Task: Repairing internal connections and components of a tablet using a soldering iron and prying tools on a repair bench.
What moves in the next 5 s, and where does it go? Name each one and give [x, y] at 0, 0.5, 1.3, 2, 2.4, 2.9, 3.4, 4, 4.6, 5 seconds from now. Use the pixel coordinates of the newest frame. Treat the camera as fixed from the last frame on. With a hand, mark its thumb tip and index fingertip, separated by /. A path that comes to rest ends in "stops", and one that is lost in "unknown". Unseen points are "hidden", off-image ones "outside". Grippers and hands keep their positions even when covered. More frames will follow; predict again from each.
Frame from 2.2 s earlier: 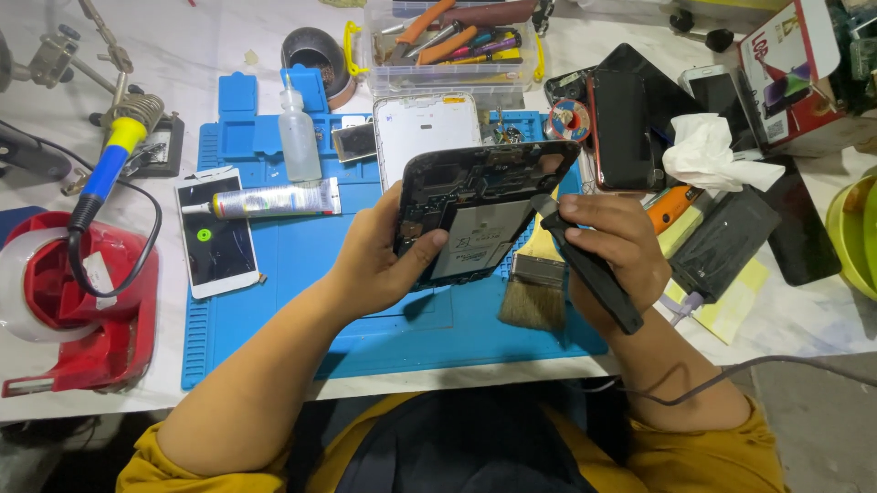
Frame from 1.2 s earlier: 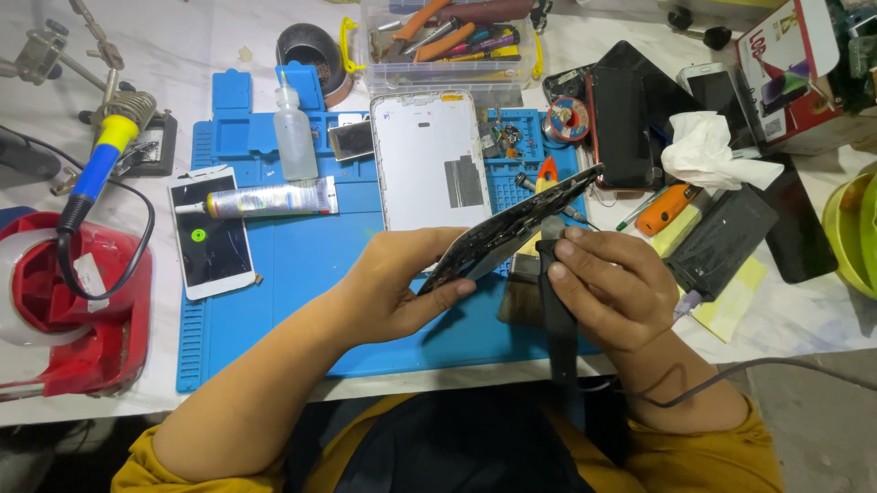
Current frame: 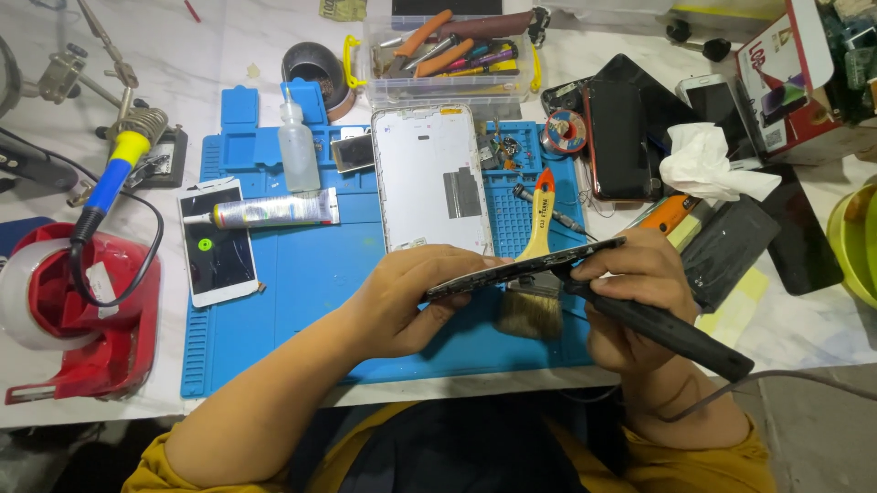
opened tablet with exposed battery: [521, 268] [504, 251] [430, 207] [427, 211] [424, 214] [417, 210] [417, 222] [342, 184] [477, 173] [483, 314]
black-handled pry tool: [658, 326] [633, 320] [498, 297] [493, 312] [484, 354] [455, 364] [505, 314] [503, 303] [649, 197] [610, 211]
left hand: [464, 287]/[495, 266] [450, 268]/[461, 247] [415, 230]/[405, 168] [418, 249]/[402, 185] [414, 255]/[396, 193] [418, 255]/[388, 193] [405, 219]/[403, 197] [310, 216]/[305, 176] [281, 178]/[377, 152] [453, 239]/[492, 251]
right hand: [585, 300]/[594, 288] [575, 285]/[590, 283] [466, 296]/[482, 283] [461, 303]/[468, 293] [452, 331]/[450, 318] [431, 333]/[434, 334] [473, 305]/[471, 303] [481, 285]/[442, 293] [625, 173]/[593, 205] [596, 197]/[566, 247]

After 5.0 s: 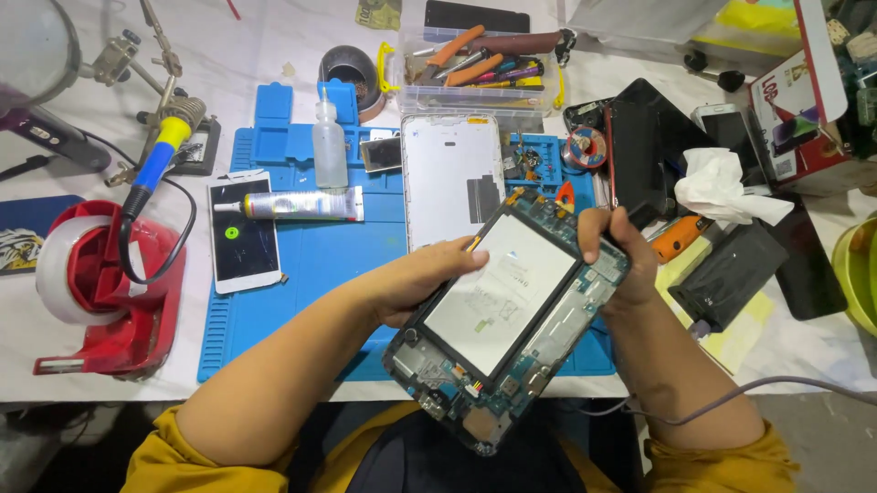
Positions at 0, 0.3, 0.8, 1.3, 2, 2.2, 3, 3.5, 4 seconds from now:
opened tablet with exposed battery: [507, 315] [504, 283] [490, 250] [482, 240] [479, 234] [484, 234] [485, 237] [457, 224] [458, 224]
black-handled pry tool: [636, 223] [610, 231] [582, 245] [582, 253] [595, 251] [582, 260] [581, 273] [545, 276] [555, 252]
left hand: [484, 240]/[517, 255] [486, 259]/[500, 238] [476, 230]/[479, 221] [457, 206]/[466, 206] [436, 225]/[458, 228] [438, 233]/[454, 243] [435, 253]/[462, 240] [416, 201]/[427, 211] [420, 195]/[426, 212]
right hand: [625, 209]/[591, 255] [637, 191]/[579, 194] [604, 210]/[562, 209] [660, 217]/[572, 227] [599, 260]/[603, 237] [583, 266]/[576, 244] [576, 274]/[567, 255] [532, 271]/[515, 264] [548, 249]/[528, 242]

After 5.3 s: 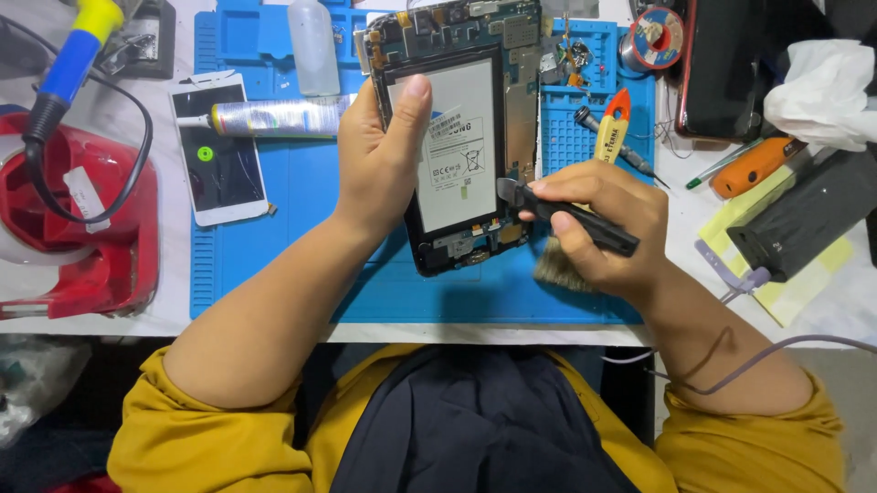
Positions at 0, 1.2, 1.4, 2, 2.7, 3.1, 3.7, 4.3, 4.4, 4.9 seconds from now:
opened tablet with exposed battery: [460, 140] [402, 105] [406, 111] [410, 120] [421, 124] [454, 142] [495, 168] [498, 170] [501, 172] [469, 166]
black-handled pry tool: [569, 216] [535, 168] [529, 169] [530, 177] [564, 184] [592, 162] [588, 187] [588, 176] [592, 173] [575, 158]
left hand: [417, 88]/[431, 84] [337, 87]/[350, 56] [353, 102]/[368, 70] [352, 105]/[371, 77] [347, 79]/[375, 55] [405, 102]/[432, 104] [441, 167]/[471, 140] [413, 191]/[476, 160] [403, 182]/[470, 163] [395, 105]/[444, 125]
right hand: [559, 211]/[539, 194] [547, 185]/[544, 155] [544, 188]/[537, 163] [541, 195]/[539, 180] [552, 189]/[550, 173] [597, 171]/[604, 141] [584, 190]/[597, 154] [607, 197]/[601, 158] [610, 191]/[601, 155] [571, 185]/[570, 137]

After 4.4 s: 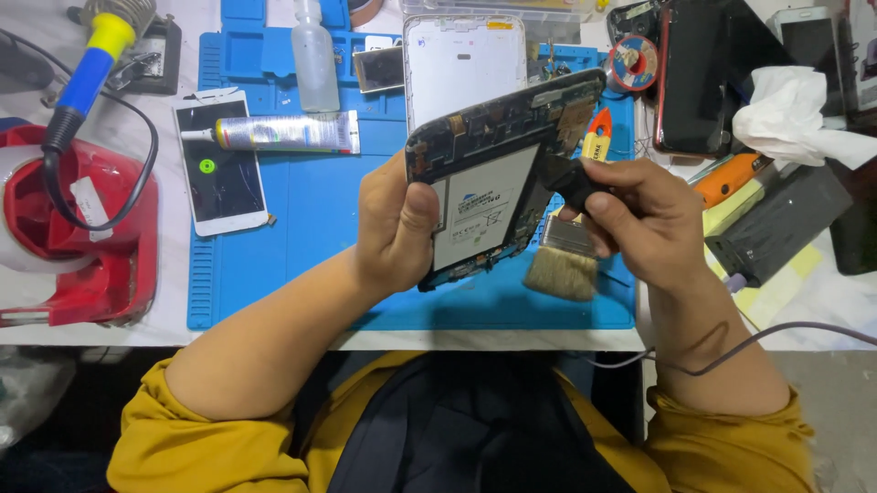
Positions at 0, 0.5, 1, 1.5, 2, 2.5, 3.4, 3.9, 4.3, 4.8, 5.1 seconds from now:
opened tablet with exposed battery: [496, 181] [467, 175] [449, 247] [471, 297] [456, 278] [444, 271] [444, 274] [443, 273] [453, 265] [462, 251] [464, 252]
black-handled pry tool: [578, 185] [562, 170] [590, 133] [569, 128] stops
left hand: [407, 189]/[468, 173] [401, 119]/[444, 138] [459, 153]/[466, 184] [507, 211]/[488, 244] [482, 182]/[480, 220] [480, 179]/[448, 212] [485, 185]/[456, 221] [482, 184]/[453, 218] [479, 171]/[449, 206] [472, 153]/[446, 195] [472, 152]/[444, 193]
right hand: [596, 201]/[586, 167] [560, 195]/[557, 151] [601, 142]/[596, 111] [601, 121]/[604, 92] outside outside outside outside outside outside outside

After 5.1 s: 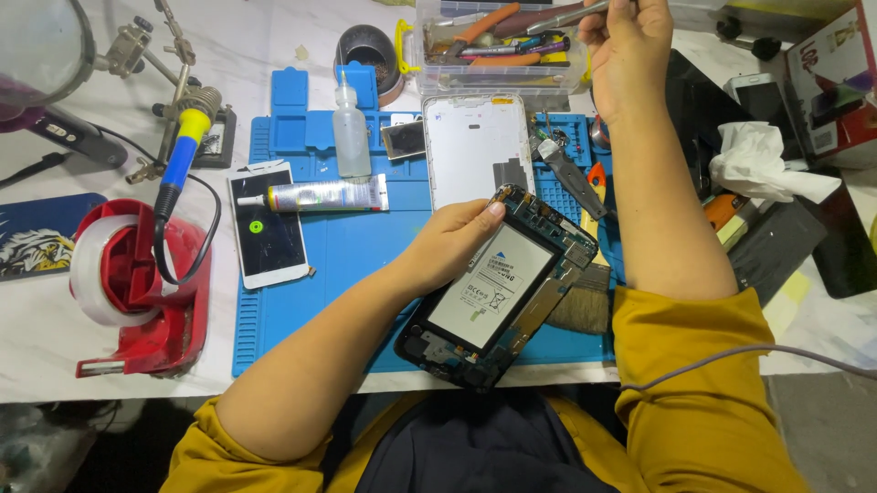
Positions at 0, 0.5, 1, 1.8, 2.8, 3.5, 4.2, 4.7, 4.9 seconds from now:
opened tablet with exposed battery: [499, 290] [496, 267] [499, 238] [500, 219] [506, 220] [496, 216] [518, 227] stops
thin silver metal tool: [569, 18] [566, 27] [579, 81] [604, 196] [588, 217] [594, 198] [604, 217] [615, 205] [610, 200]
left hand: [501, 205]/[477, 240] [478, 185]/[468, 222] [446, 178]/[468, 198] [440, 193]/[467, 198] [456, 203]/[460, 222] [440, 185]/[461, 185] [472, 233]/[472, 237] [453, 227]/[473, 219] [453, 221]/[464, 222]
right hand: outside outside outside [623, 211]/[628, 195] [614, 229]/[611, 224] [616, 192]/[614, 194] [643, 227]/[632, 223] [636, 195]/[629, 193] [641, 200]/[629, 190]

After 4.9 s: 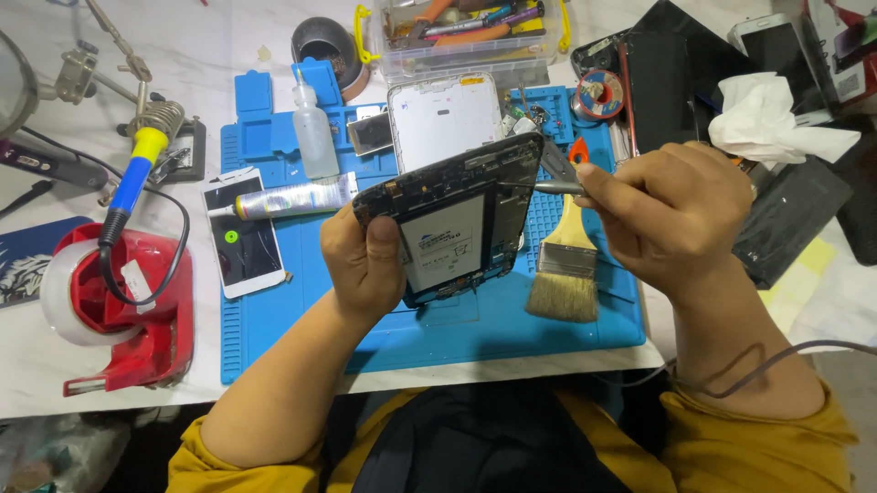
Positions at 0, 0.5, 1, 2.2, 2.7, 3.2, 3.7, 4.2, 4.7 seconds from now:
opened tablet with exposed battery: [455, 222] [444, 217] [447, 219] [452, 235] [451, 241] [446, 228] [437, 206] [433, 217] [422, 213]
thin silver metal tool: [555, 188] [539, 197] [533, 210] [551, 210] [559, 211] [546, 195] [523, 197] [537, 199] [520, 182]
left hand: [383, 225]/[410, 221] [381, 219]/[403, 222] [390, 235]/[404, 241] [343, 254]/[393, 266] [347, 260]/[391, 269] [351, 240]/[393, 252] [342, 217]/[401, 224] [328, 189]/[395, 219] [320, 166]/[386, 198]
right hand: [591, 184]/[576, 175] [563, 206]/[559, 190] [567, 210]/[557, 209] [564, 217]/[562, 196] [572, 219]/[568, 198] [558, 207]/[555, 189] [534, 215]/[541, 200] [540, 201]/[535, 193] [531, 197]/[535, 177]

